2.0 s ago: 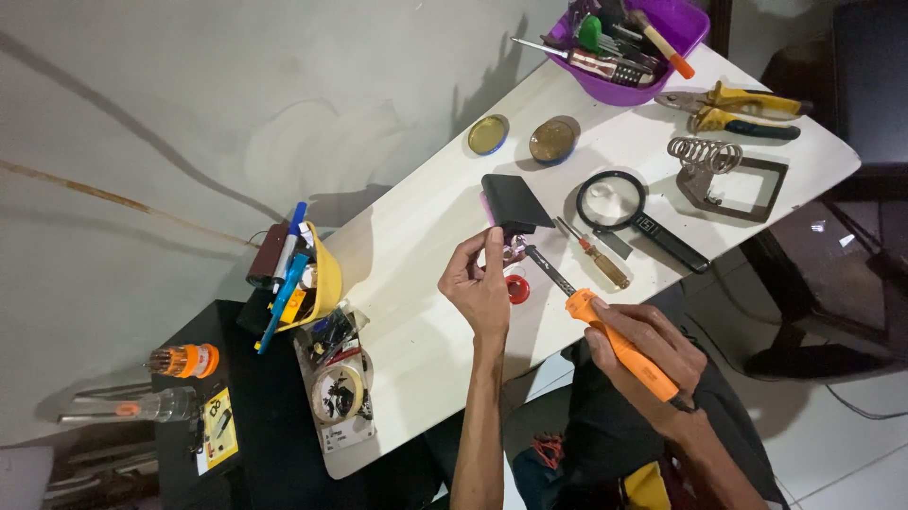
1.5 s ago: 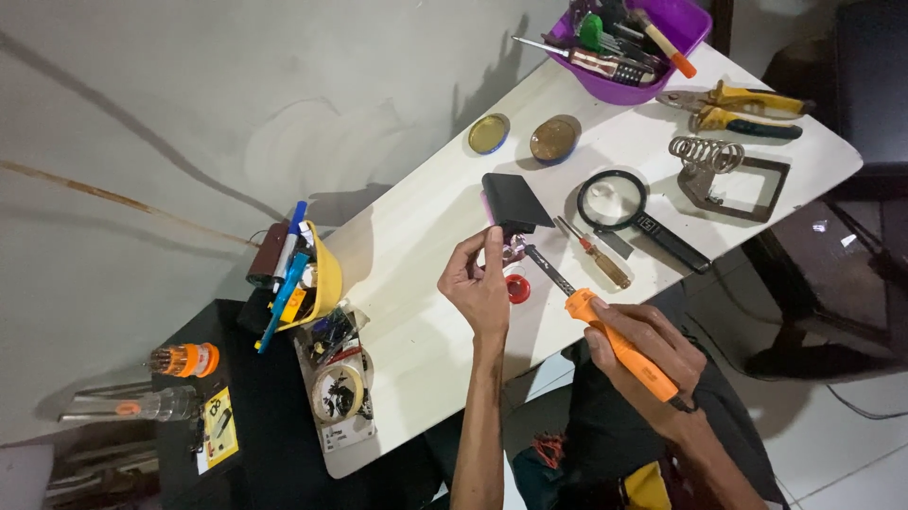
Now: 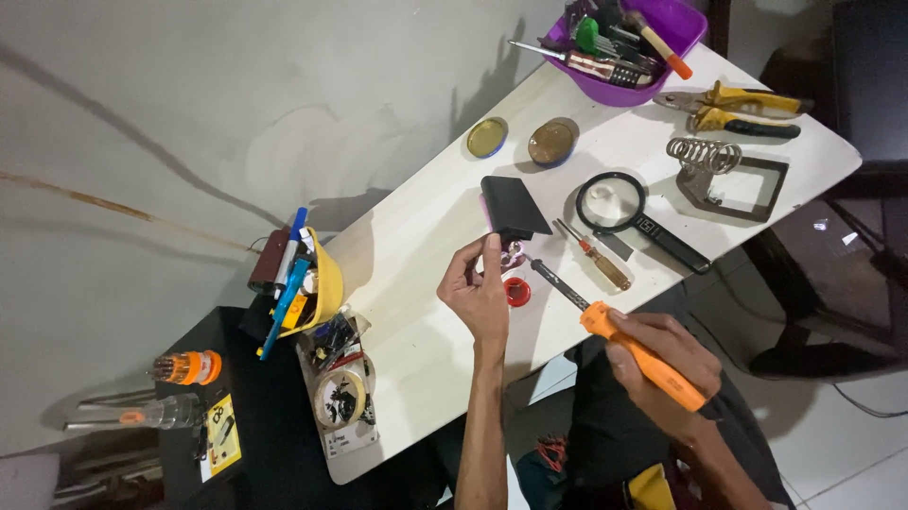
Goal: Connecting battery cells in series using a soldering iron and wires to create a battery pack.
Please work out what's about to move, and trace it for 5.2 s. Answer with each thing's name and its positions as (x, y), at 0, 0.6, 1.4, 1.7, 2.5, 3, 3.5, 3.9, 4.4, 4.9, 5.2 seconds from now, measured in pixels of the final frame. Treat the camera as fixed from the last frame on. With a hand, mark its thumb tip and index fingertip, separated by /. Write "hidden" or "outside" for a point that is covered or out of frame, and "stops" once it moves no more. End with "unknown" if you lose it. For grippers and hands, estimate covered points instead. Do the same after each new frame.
orange soldering iron: (624, 343) (675, 314) (833, 193) (794, 171) stops
left hand: (491, 242)/(494, 241) (491, 247)/(492, 245) (496, 242)/(498, 240) (498, 240)/(500, 238) (501, 242)/(503, 240) (502, 247)/(502, 246) (477, 264)/(482, 262) (473, 278)/(468, 260) (543, 257)/(510, 243) (523, 253)/(509, 255) (525, 256)/(513, 255)
right hand: (612, 345)/(616, 318) (672, 331)/(669, 290) (825, 162)/(835, 184) (773, 141)/(788, 163) (690, 263)/(708, 248) (552, 238)/(545, 226) (551, 232)/(541, 224) (548, 233)/(541, 225) (545, 237)/(537, 229) (539, 247)/(533, 239) (537, 251)/(529, 244)

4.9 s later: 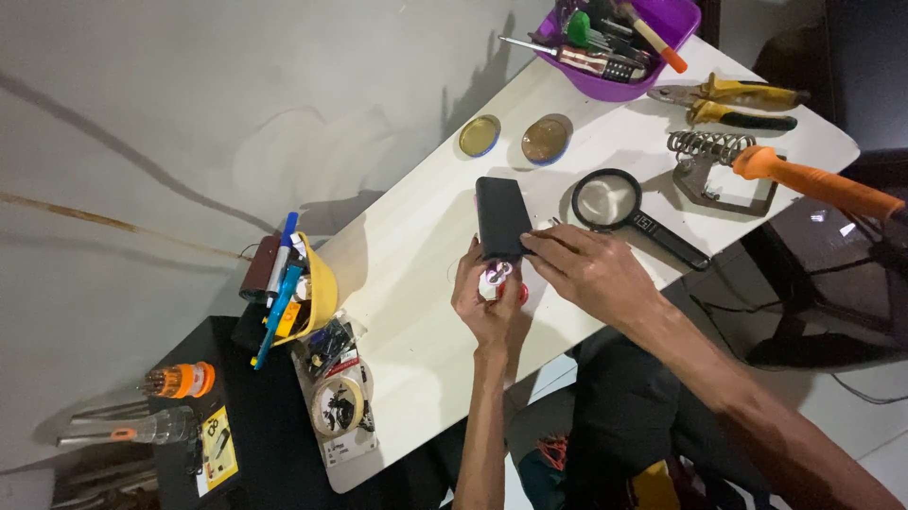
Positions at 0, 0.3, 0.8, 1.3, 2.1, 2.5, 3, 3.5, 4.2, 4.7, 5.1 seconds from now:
pink-cell battery pack with black casing: (501, 229) (501, 233) (499, 234) (498, 234) (503, 236) (509, 238) (510, 235) (489, 232) (508, 243) (522, 252) (530, 246)
left hand: (515, 259)/(500, 261) (517, 263)/(504, 262) (513, 265)/(499, 258) (513, 265)/(500, 257) (532, 280)/(510, 256) (535, 279)/(518, 262) (528, 267)/(511, 251) (495, 259)/(484, 253) (511, 276)/(496, 260) (522, 283)/(511, 267) (537, 271)/(529, 260)
right hand: (530, 253)/(524, 246) (528, 257)/(520, 251) (525, 260)/(520, 253) (523, 261)/(521, 255) (536, 260)/(528, 252) (546, 267)/(537, 258) (539, 254)/(535, 248) (550, 266)/(543, 245) (535, 275)/(502, 221) (547, 283)/(490, 253) (558, 279)/(505, 245)

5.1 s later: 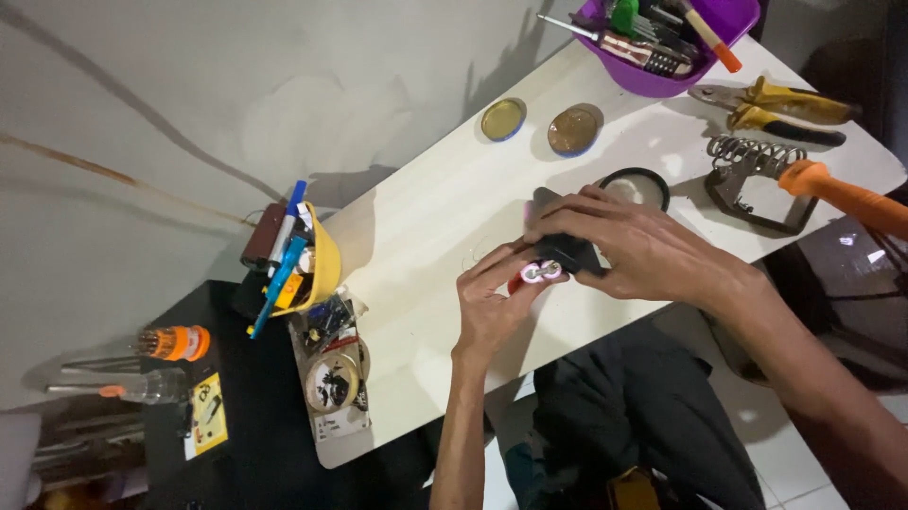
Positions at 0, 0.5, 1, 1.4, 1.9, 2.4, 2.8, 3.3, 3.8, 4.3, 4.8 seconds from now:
pink-cell battery pack with black casing: (555, 239) (554, 239) (554, 241) (550, 242) (556, 245) (547, 249) (541, 251) (549, 262) (553, 262) (542, 261) (532, 261)
left hand: (559, 267)/(552, 255) (570, 273)/(567, 260) (573, 276)/(574, 262) (566, 278)/(571, 262) (580, 280)/(589, 264) (571, 289)/(578, 274) (560, 295)/(568, 286) (565, 310)/(562, 317) (576, 318)/(579, 321) (551, 314)/(543, 292) (567, 301)/(550, 277)
right hand: (579, 277)/(528, 236) (583, 276)/(544, 236) (577, 276)/(554, 241) (570, 273)/(549, 238) (581, 278)/(565, 243) (583, 287)/(548, 254) (576, 306)/(548, 265) (579, 274)/(574, 252) (554, 284)/(571, 238) (545, 279)/(566, 233) (540, 279)/(552, 240)

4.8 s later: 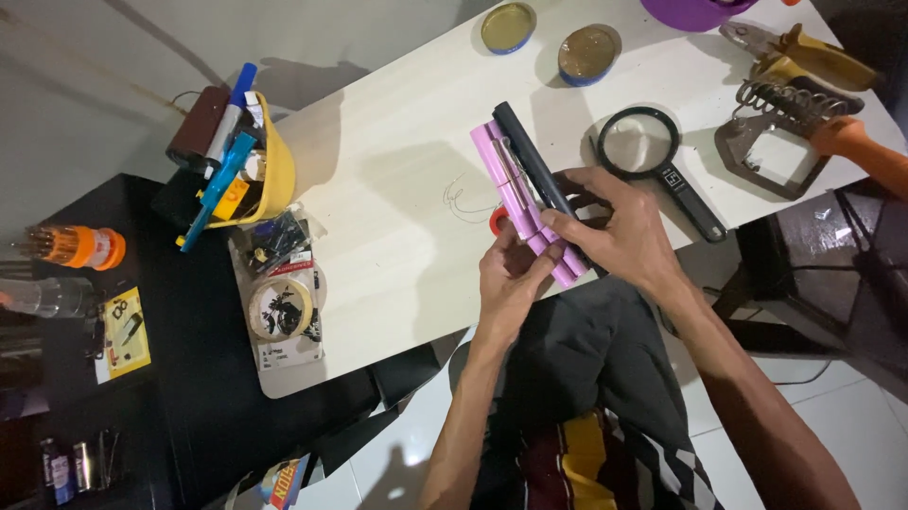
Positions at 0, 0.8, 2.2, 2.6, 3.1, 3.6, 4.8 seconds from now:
pink-cell battery pack with black casing: (533, 197) (545, 205) (515, 201) (523, 212) (526, 212) (531, 210) (550, 196)
left hand: (565, 245)/(547, 218) (567, 270)/(544, 230) (549, 248)/(532, 218) (553, 238)/(538, 224) (535, 248)/(531, 235) (551, 246)/(539, 231) (551, 254)/(550, 237)
right hand: (541, 218)/(560, 175) (557, 249)/(575, 190) (530, 219)/(549, 175) (512, 224)/(543, 194) (503, 225)/(542, 196) (515, 223)/(549, 197) (621, 210)/(593, 188)

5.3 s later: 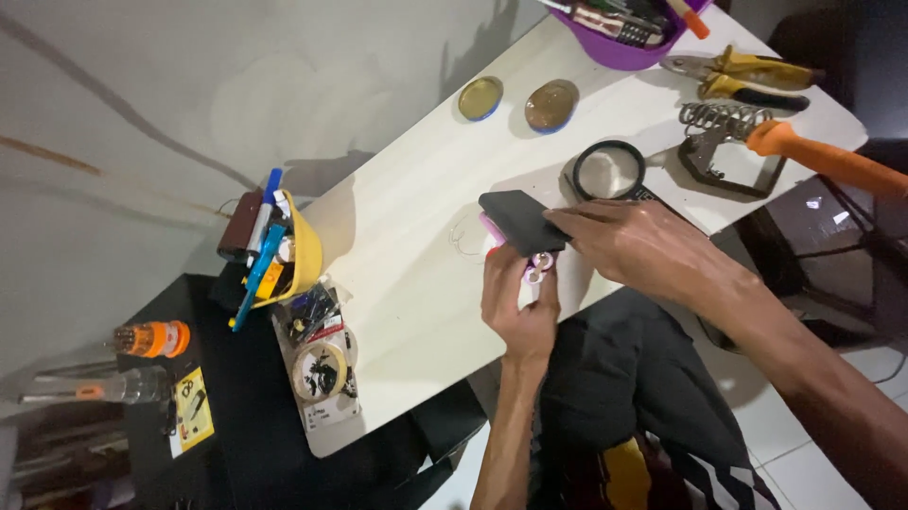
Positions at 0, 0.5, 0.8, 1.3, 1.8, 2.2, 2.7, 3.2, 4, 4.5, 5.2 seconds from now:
pink-cell battery pack with black casing: (522, 231) (518, 236) (517, 239) (498, 235) (490, 218) (488, 219) (488, 222) (485, 221) (486, 221) (481, 224) (479, 229)
left hand: (543, 254)/(535, 254) (534, 256)/(530, 258) (534, 257)/(517, 254) (499, 244)/(474, 227) (454, 204)/(434, 192) (440, 197)/(426, 193) (435, 201)/(422, 199) (436, 203)/(420, 198) (442, 216)/(417, 207) (435, 228)/(409, 217) (460, 241)/(412, 232)
right hand: (577, 240)/(550, 227) (562, 239)/(556, 245) (565, 234)/(562, 244) (537, 220)/(526, 221) (530, 201)/(522, 189) (479, 250)/(489, 216) (484, 255)/(487, 223) (477, 249)/(485, 217) (484, 247)/(484, 219) (474, 251)/(472, 227) (473, 257)/(468, 233)

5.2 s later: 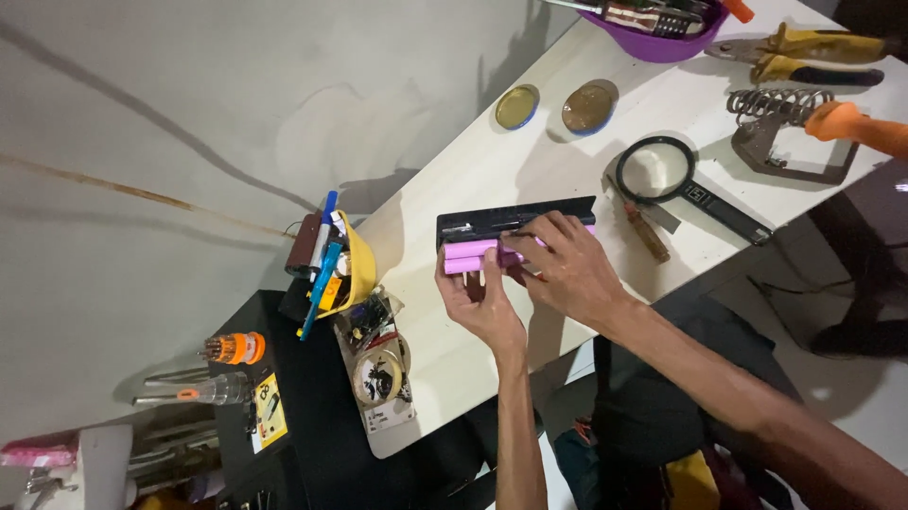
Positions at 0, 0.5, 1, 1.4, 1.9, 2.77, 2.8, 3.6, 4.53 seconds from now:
left hand: (497, 250)/(451, 244) (484, 253)/(449, 249) (472, 254)/(455, 253) (457, 259)/(457, 256) (446, 259)/(454, 243) (543, 254)/(532, 216) (545, 251)/(536, 217) (536, 246)/(527, 219) (536, 241)/(526, 213)
right hand: (512, 266)/(505, 243) (566, 258)/(557, 202) (578, 259)/(569, 213) (572, 247)/(561, 218) (562, 249)/(556, 228) (557, 251)/(556, 228) (556, 251)/(556, 228) (552, 253)/(549, 211) (549, 249)/(555, 211)

